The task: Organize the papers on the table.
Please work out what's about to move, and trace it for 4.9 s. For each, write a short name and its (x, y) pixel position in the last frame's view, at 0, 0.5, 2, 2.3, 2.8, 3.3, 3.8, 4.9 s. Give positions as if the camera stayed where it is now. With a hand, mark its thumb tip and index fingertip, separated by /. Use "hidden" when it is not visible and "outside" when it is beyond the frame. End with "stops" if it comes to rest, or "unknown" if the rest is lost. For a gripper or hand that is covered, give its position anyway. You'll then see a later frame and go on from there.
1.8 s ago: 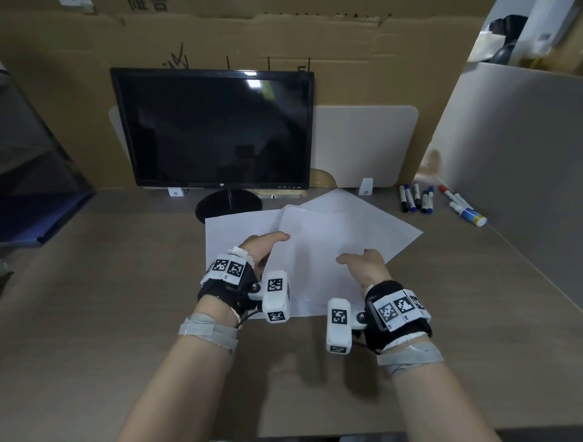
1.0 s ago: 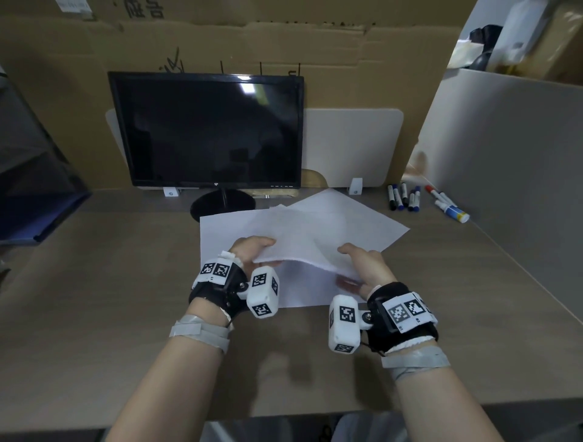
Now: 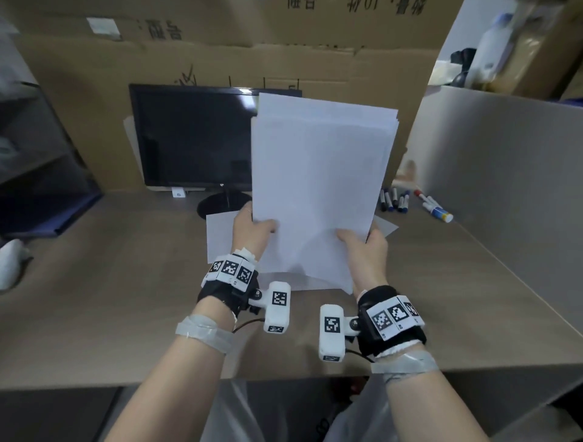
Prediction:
stack of white papers: (319, 190) (315, 212) (340, 229) (316, 229) (311, 234) (308, 238) (305, 239) (309, 228)
white paper sheet: (232, 233) (232, 233) (268, 228) (262, 223) (267, 225) hidden hidden hidden
white paper sheet: (305, 281) (305, 281) (305, 281) (305, 281) (318, 283) (326, 288) stops
left hand: (273, 229)/(271, 209) (277, 224)/(276, 228) (253, 249)/(235, 236) (254, 236)/(228, 233) (267, 243)/(254, 251) (273, 238)/(262, 248) (280, 229)/(274, 241) (277, 242)/(275, 231)
right hand: (340, 231)/(346, 219) (326, 235)/(332, 236) (341, 242)/(344, 246) (322, 238)/(324, 244) (320, 247)/(322, 250) (331, 246)/(327, 246) (324, 243)/(328, 245) (325, 241)/(350, 247)

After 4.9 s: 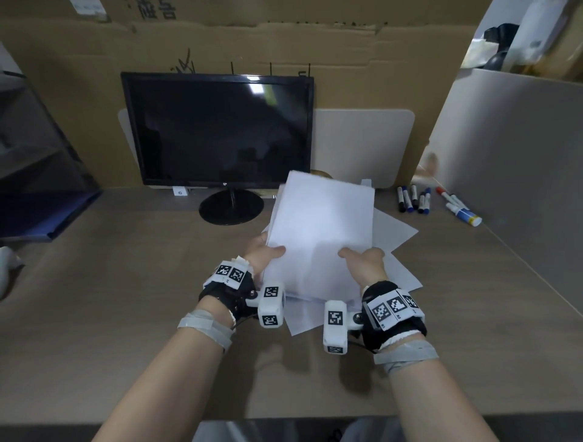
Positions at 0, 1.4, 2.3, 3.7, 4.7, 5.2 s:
stack of white papers: (321, 235) (323, 220) (374, 271) (351, 275) (347, 283) (262, 258)
white paper sheet: (342, 301) (342, 301) (306, 261) hidden hidden hidden
left hand: (285, 252)/(283, 238) (285, 231)/(281, 223) (291, 257)/(290, 269) (306, 265)/(287, 265) (319, 279)/(297, 274) (228, 279)/(223, 277)
right hand: (339, 251)/(366, 256) (349, 243)/(353, 228) (394, 290)/(394, 292) (387, 288)/(382, 287) (377, 277)/(392, 279) (321, 263)/(324, 257)

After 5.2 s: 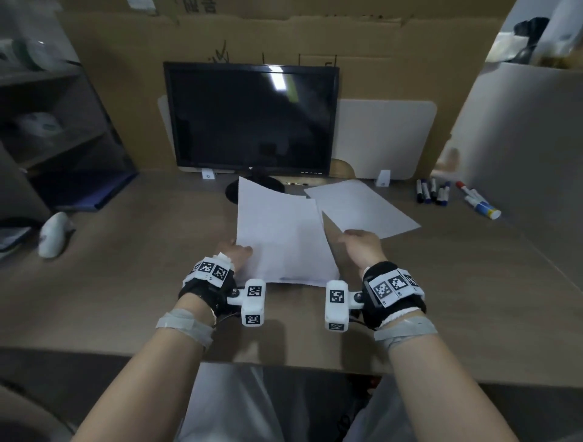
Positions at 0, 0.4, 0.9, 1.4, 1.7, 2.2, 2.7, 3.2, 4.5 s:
stack of white papers: (282, 235) (277, 232) (270, 229) (264, 233) (258, 226) (264, 225) (272, 173) (302, 192) (298, 193)
white paper sheet: (361, 209) (350, 211) (340, 212) (260, 216) hidden hidden hidden hidden hidden
right hand: (338, 240)/(341, 237) (347, 248)/(361, 239) (340, 247)/(359, 237) (292, 237)/(281, 232) (261, 235)/(274, 227) (303, 233)/(312, 238) (315, 217)/(316, 201) (336, 202)/(346, 186) (312, 195)/(322, 192)

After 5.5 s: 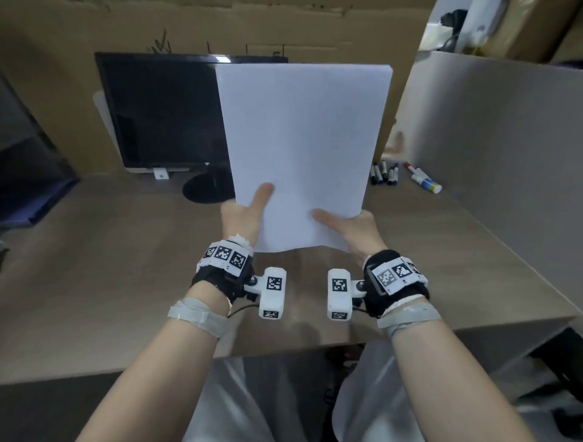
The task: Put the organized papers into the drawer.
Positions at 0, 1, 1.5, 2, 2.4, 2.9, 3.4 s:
stack of white papers: (303, 157) outside outside outside outside outside hidden
left hand: (271, 185)/(264, 187) outside outside outside outside (572, 285)/(565, 276) (571, 301)/(560, 275)
right hand: (314, 214)/(321, 208) outside outside outside outside outside outside

